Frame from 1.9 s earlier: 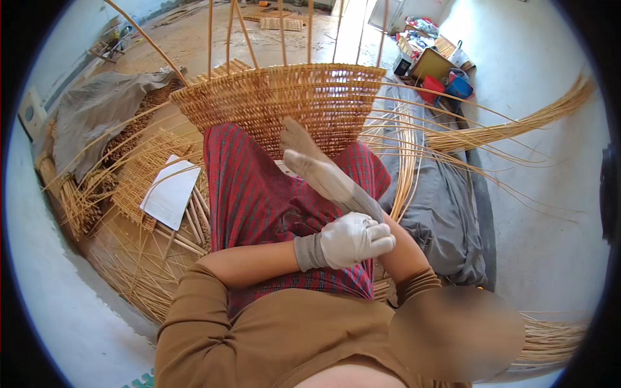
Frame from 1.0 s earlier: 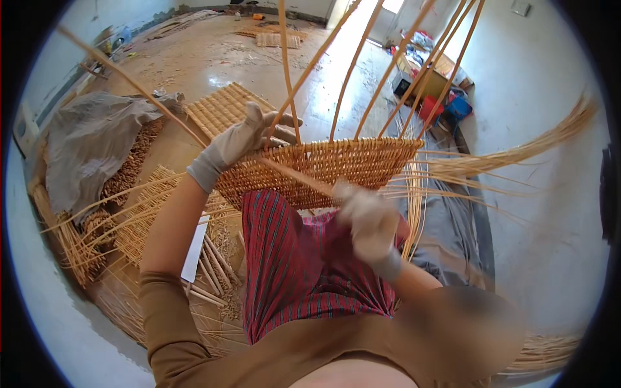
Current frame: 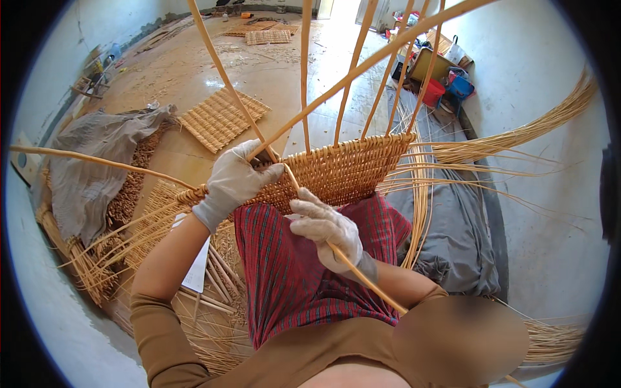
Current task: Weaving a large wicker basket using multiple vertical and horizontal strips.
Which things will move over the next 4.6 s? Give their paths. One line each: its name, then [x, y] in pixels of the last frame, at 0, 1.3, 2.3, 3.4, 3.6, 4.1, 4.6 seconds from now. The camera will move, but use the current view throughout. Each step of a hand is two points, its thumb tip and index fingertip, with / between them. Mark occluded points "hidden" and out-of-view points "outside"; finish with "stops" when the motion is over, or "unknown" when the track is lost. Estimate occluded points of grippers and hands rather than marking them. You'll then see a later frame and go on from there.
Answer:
left hand: [279, 169]/[269, 157] [309, 168]/[286, 152] [307, 170]/[309, 129] [298, 169]/[299, 138] [307, 174]/[311, 141] [340, 162]/[325, 145] [337, 149]/[327, 121]
right hand: [315, 227]/[303, 220] [396, 149]/[392, 141] [303, 111]/[312, 98] [413, 121]/[410, 117] [402, 169]/[400, 164] [403, 161]/[403, 154] [351, 82]/[348, 77]

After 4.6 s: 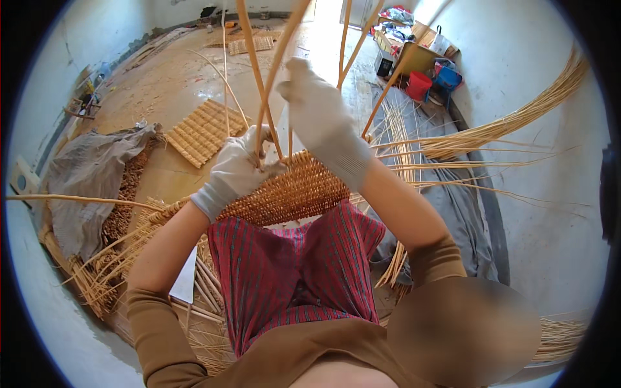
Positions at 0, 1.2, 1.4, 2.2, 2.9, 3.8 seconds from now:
large unfinished wicker basket: [281, 194] [300, 189] [301, 186] [302, 185] [317, 182] [334, 175]
left hand: [286, 164]/[276, 136] [312, 168]/[290, 160] [312, 165]/[293, 155] [300, 167]/[301, 138] [325, 160]/[315, 145] [323, 165]/[323, 143]
right hand: [292, 93]/[289, 88] [390, 170]/[389, 160] [358, 207]/[349, 202] [353, 76]/[342, 39] [400, 171]/[395, 158] [397, 96]/[393, 68]

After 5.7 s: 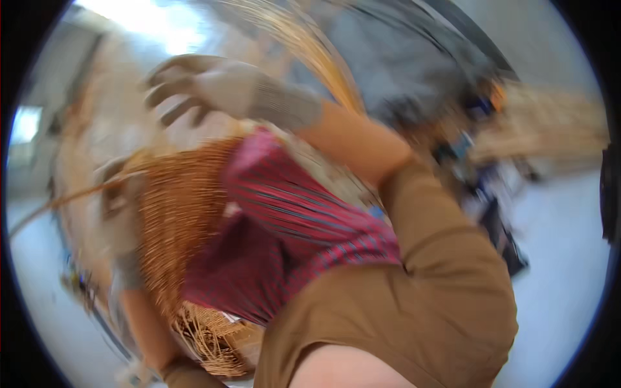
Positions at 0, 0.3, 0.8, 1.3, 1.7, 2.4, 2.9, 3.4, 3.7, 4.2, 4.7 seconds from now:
large unfinished wicker basket: [180, 213] [170, 215] [166, 218] [184, 195] [167, 222] [157, 229] [157, 229] [157, 226] [158, 228] [158, 227] [159, 220]
pale wooden stick: hidden [405, 203] [398, 200] [416, 198] [371, 112] [92, 128] [96, 133] [95, 132] [96, 120] [98, 134] [96, 143]
left hand: [138, 177]/[126, 161] [106, 189]/[100, 173] [92, 199]/[85, 187] [139, 176]/[121, 160] [152, 180]/[121, 161] [157, 179]/[120, 147] [157, 178]/[127, 147] [157, 179]/[130, 149] [157, 180]/[126, 148] [160, 181]/[129, 151] [152, 172]/[130, 153]
right hand: [210, 75]/[191, 77] [394, 158]/[394, 154] [389, 193]/[392, 197] [395, 190]/[397, 196] [373, 137]/[363, 118] [79, 98]/[75, 129] [82, 105]/[84, 129] [81, 99]/[84, 129] [78, 95]/[85, 122] [81, 107]/[82, 134] [74, 115]/[80, 128]

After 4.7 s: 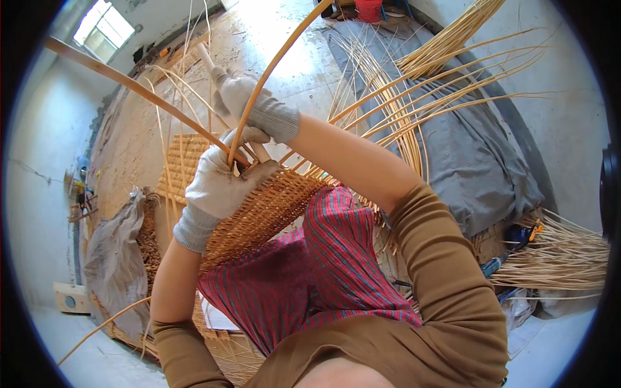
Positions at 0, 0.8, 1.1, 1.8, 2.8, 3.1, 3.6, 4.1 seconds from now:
large unfinished wicker basket: [258, 211] [265, 201] [269, 206] [272, 201] [253, 223] [259, 222] [250, 216] [252, 210]
pale wooden stick: [233, 107] [235, 97] [236, 97] [239, 95] [219, 103] [214, 95] [211, 96] [223, 91]
left hand: [277, 170]/[267, 141] [270, 163]/[260, 134] [268, 164]/[260, 132] [265, 147]/[257, 150] [257, 161]/[251, 151] [253, 167]/[249, 152] [262, 164]/[254, 155] [271, 154]/[260, 145]
right hand: [220, 65]/[216, 80] [393, 96]/[369, 81] [390, 98]/[368, 83] [400, 84]/[383, 71] [312, 197]/[302, 190] [309, 244]/[302, 236] [272, 145]/[282, 147] [245, 155]/[229, 148]

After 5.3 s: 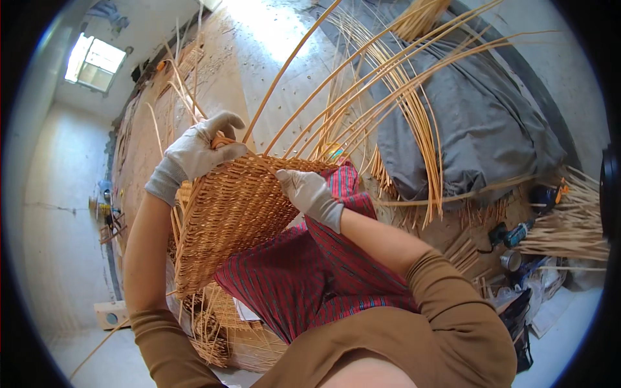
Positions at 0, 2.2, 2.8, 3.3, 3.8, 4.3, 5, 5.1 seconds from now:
large unfinished wicker basket: [235, 209] [81, 333] [208, 244] [219, 228] [213, 240] [197, 258] [199, 259] [196, 254]
pale wooden stick: hidden hidden hidden [139, 278] [136, 271] [134, 280] [136, 292] [138, 291]
left hand: [244, 147]/[238, 126] outside/[89, 381] [148, 285]/[150, 279] [167, 265]/[167, 265] [166, 274]/[164, 274] [173, 276]/[168, 262] [168, 271]/[149, 256] [170, 271]/[154, 255]

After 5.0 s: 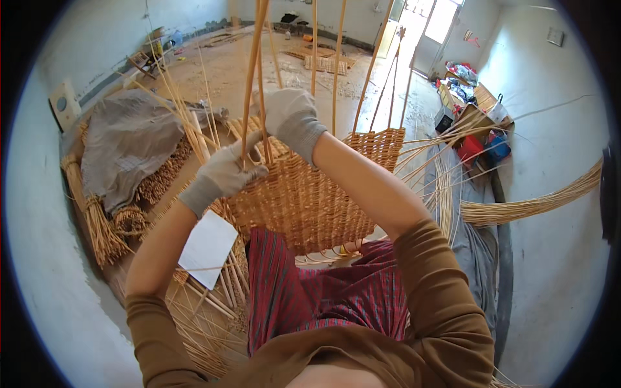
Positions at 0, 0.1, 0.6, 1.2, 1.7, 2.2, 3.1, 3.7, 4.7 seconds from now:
large unfinished wicker basket: [306, 199] [302, 192] [293, 196] [298, 208] [292, 196] [299, 193] [298, 193] [295, 191] [307, 197]
pale wooden stick: [198, 134] [197, 135] [187, 150] [192, 154] [194, 149] [193, 154] [189, 158] [194, 152] [198, 158]
left hand: [268, 170]/[264, 139] [265, 172]/[264, 143] [255, 172]/[245, 161] [244, 189]/[242, 171] [246, 202]/[249, 168] [270, 177]/[258, 175] [266, 170]/[258, 157] [276, 177]/[263, 160] [290, 169]/[284, 141]
right hand: [271, 107]/[274, 99] [264, 116]/[265, 105] [278, 162]/[285, 154] [249, 132]/[251, 105] [352, 146]/[347, 142] [346, 163]/[344, 156] [246, 123]/[246, 116] [348, 144]/[341, 137] [287, 126]/[293, 123]

